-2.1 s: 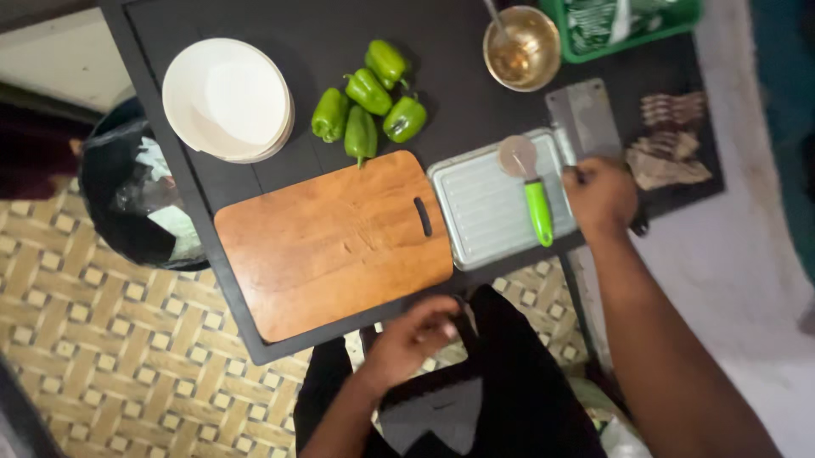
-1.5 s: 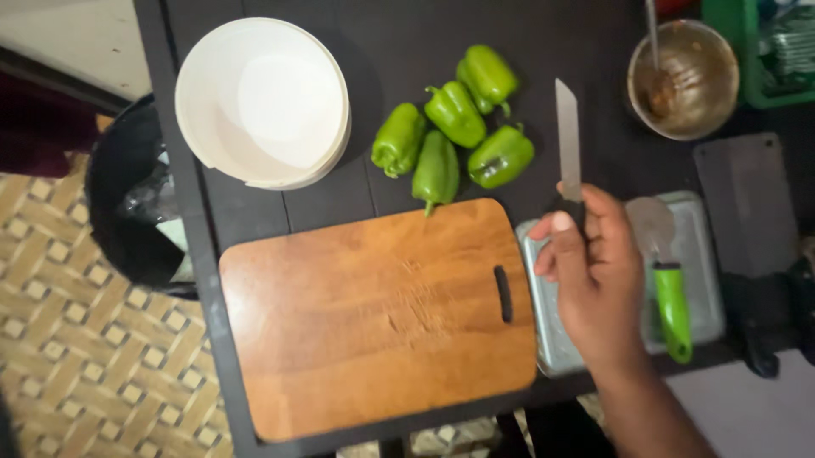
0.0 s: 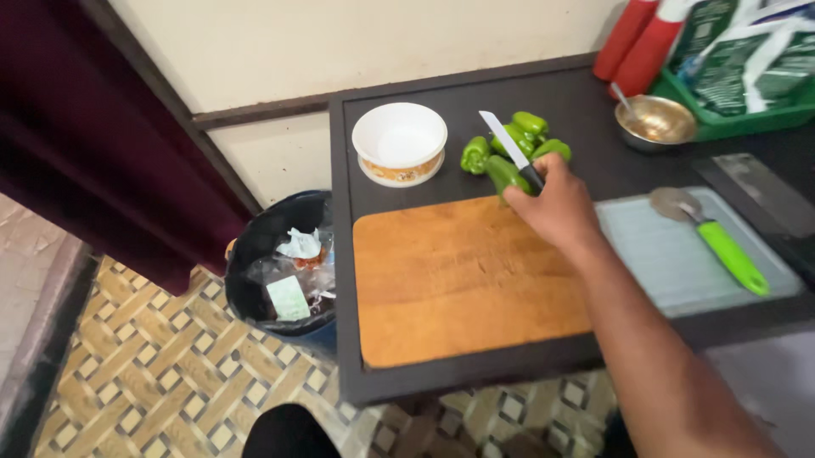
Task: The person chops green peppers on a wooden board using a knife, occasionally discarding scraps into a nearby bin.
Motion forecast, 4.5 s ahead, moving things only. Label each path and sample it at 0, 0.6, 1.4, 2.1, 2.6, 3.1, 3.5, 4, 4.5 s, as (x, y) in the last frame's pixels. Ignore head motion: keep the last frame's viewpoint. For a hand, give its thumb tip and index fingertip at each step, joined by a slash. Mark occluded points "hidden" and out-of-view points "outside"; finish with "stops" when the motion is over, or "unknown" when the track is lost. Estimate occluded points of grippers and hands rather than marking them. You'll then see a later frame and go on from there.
small black-handled knife: (514, 153) (523, 161) (494, 255) (474, 243) (475, 257) (517, 315) (530, 179) (499, 190) (483, 207)
green pepper: (507, 177) (468, 216) (459, 245) (453, 234) (455, 231) (441, 214) (441, 211) (447, 235) (441, 227)
green pepper top slice: hidden hidden hidden hidden hidden (527, 253) (510, 222) (471, 228) (454, 248)
left hand: (481, 439)/(480, 431) (471, 226)/(477, 183) (458, 249)/(464, 208) (456, 244)/(457, 208) (452, 242)/(455, 206) (438, 229)/(437, 181) (444, 241)/(434, 179) (453, 264)/(449, 229) (439, 240)/(432, 229)
right hand: (511, 189)/(543, 167) (533, 214)/(527, 187) (507, 310)/(515, 259) (482, 279)/(487, 234) (481, 299)/(491, 261) (537, 362)/(538, 315) (504, 229)/(542, 194) (482, 225)/(482, 222) (466, 245)/(479, 231)

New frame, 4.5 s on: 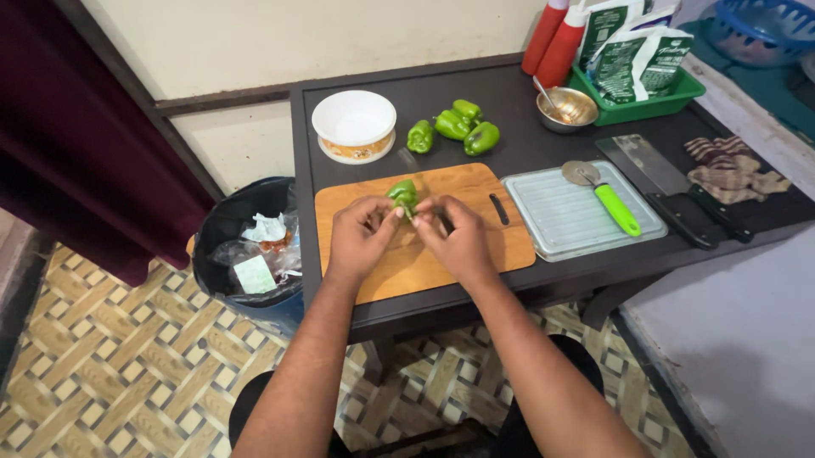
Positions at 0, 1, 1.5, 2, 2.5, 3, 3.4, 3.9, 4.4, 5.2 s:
small black-handled knife: (425, 191) (429, 196) (445, 185) (292, 156) (444, 171) (428, 177) (417, 179) (398, 168) (399, 208) (400, 225)
green pepper: (402, 191) (402, 191) (402, 191) (402, 191) (402, 191) (403, 212) (374, 206) (376, 214) (353, 208) (365, 212)
green pepper top slice: (407, 209) (401, 212) (393, 205) (389, 216) (385, 226) (392, 232) (398, 238) stops
left hand: (399, 214)/(394, 209) (399, 215)/(410, 208) (385, 205)/(389, 187) (404, 222)/(393, 208) (397, 224)/(379, 194) (404, 240)/(403, 188) (384, 204)/(374, 187) (381, 236)/(377, 190) (364, 218)/(358, 184) (375, 225)/(363, 192)
right hand: (419, 219)/(426, 210) (415, 221)/(419, 212) (421, 218)/(417, 213) (298, 194)/(297, 164) (452, 202)/(453, 190) (430, 199)/(434, 186) (425, 206)/(425, 194) (405, 197)/(406, 184) (412, 225)/(411, 202) (413, 229)/(417, 231)

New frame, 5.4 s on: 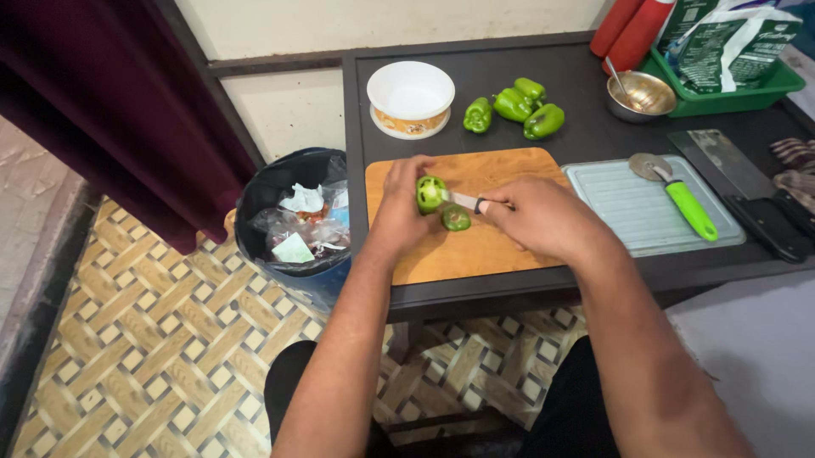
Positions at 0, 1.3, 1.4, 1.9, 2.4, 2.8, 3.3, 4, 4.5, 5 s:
small black-handled knife: (465, 201) (478, 196) (479, 196) (472, 204) (452, 203) (448, 205) (316, 206) (287, 187) (287, 183) (287, 176)
green pepper: (430, 193) (442, 193) (441, 192) (434, 195) (424, 187) (392, 187) (272, 201) (260, 197) (266, 185) (254, 183)
left hand: (442, 218)/(430, 167) (445, 209)/(441, 166) (447, 206)/(435, 171) (447, 196)/(426, 175) (432, 185)/(419, 168) (420, 188)/(385, 171) (306, 212)/(265, 190) (281, 215)/(252, 190) (273, 198)/(264, 179) (274, 202)/(239, 175)
right hand: (482, 208)/(487, 220) (498, 204)/(507, 211) (498, 202)/(510, 213) (491, 210)/(496, 222) (472, 210)/(481, 230) (476, 212)/(478, 230) (337, 217)/(326, 201) (303, 190)/(300, 181) stops

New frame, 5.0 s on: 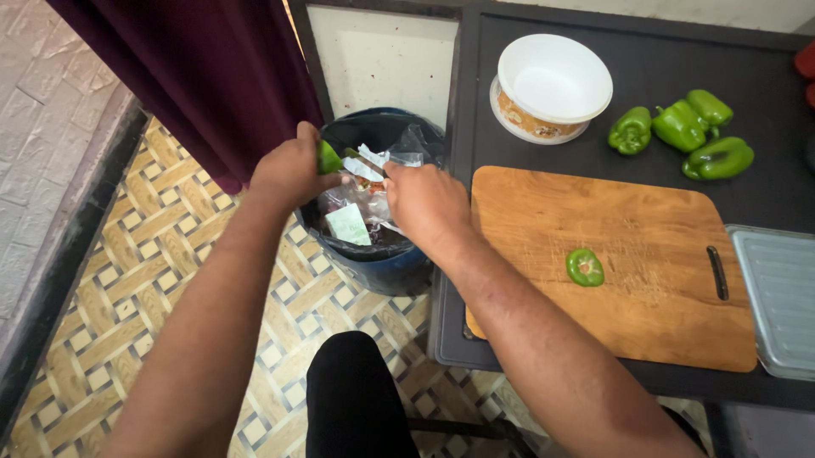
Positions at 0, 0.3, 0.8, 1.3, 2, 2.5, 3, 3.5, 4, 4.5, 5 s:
small black-handled knife: (373, 165) (355, 156) (355, 168) (368, 160) (371, 164) (367, 145) (397, 95) (545, 83) (770, 252) (733, 272) (667, 260)
green pepper: (327, 158) (305, 149) (323, 138) (332, 123) (342, 134) (315, 125) (329, 99) (406, 140) (647, 228) (635, 229) (635, 229)
left hand: (344, 182)/(310, 141) (310, 156)/(309, 152) (323, 136)/(320, 135) (348, 121)/(328, 112) (353, 126)/(337, 128) (296, 105)/(322, 112) (335, 107)/(319, 69) (414, 161)/(407, 111) (647, 261)/(673, 198) (594, 306)/(600, 262) (597, 311)/(608, 264)
right hand: (388, 186)/(386, 174) (392, 189)/(372, 162) (380, 192)/(363, 167) (395, 189)/(378, 163) (390, 188)/(375, 165) (393, 177)/(383, 151) (398, 143)/(400, 106) (549, 125)/(540, 110) (760, 292)/(748, 275) (685, 313)/(685, 300) (610, 293)/(603, 295)

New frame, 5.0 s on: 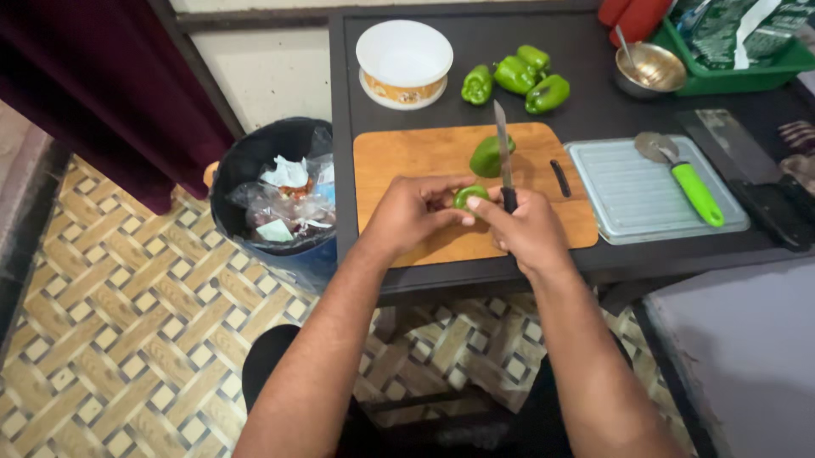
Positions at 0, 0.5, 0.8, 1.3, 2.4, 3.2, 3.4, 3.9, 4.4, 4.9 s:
small black-handled knife: (506, 165) (510, 161) (504, 158) (517, 161) (502, 162) (514, 163) (514, 163) (507, 163) (524, 163) (526, 158)
left hand: (468, 220)/(469, 182) (463, 215)/(467, 179) (468, 219)/(473, 180) (470, 216)/(472, 177) (468, 219)/(475, 183) (457, 187)/(453, 186) (456, 188)/(453, 187) (458, 193)/(451, 184) (459, 200)/(453, 199) (460, 204)/(455, 203)
right hand: (473, 202)/(471, 207) (487, 195)/(481, 206) (480, 199)/(475, 204) (489, 193)/(475, 195) (473, 204)/(467, 201) (482, 213)/(472, 186) (472, 204)/(469, 190) (474, 208)/(466, 199) (474, 202)/(481, 186) (476, 196)/(486, 186)

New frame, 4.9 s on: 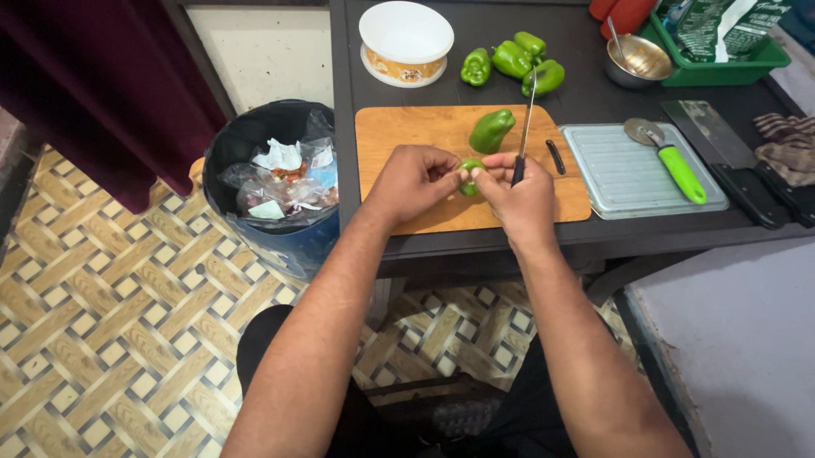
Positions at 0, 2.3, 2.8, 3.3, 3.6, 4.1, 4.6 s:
small black-handled knife: (525, 135) hidden (471, 179) (462, 181) (473, 185) (464, 193) (456, 175)
green pepper top slice: (471, 177) (436, 159) (443, 165) stops
left hand: (462, 177)/(456, 177) (439, 168)/(436, 145) (446, 176)/(446, 155) (445, 175)/(443, 157) stops
right hand: (476, 171)/(486, 162) (760, 145)/(761, 118) (481, 214)/(483, 182) (474, 218)/(473, 184) (488, 230)/(490, 191) (479, 240)/(479, 202) (469, 212)/(466, 177)

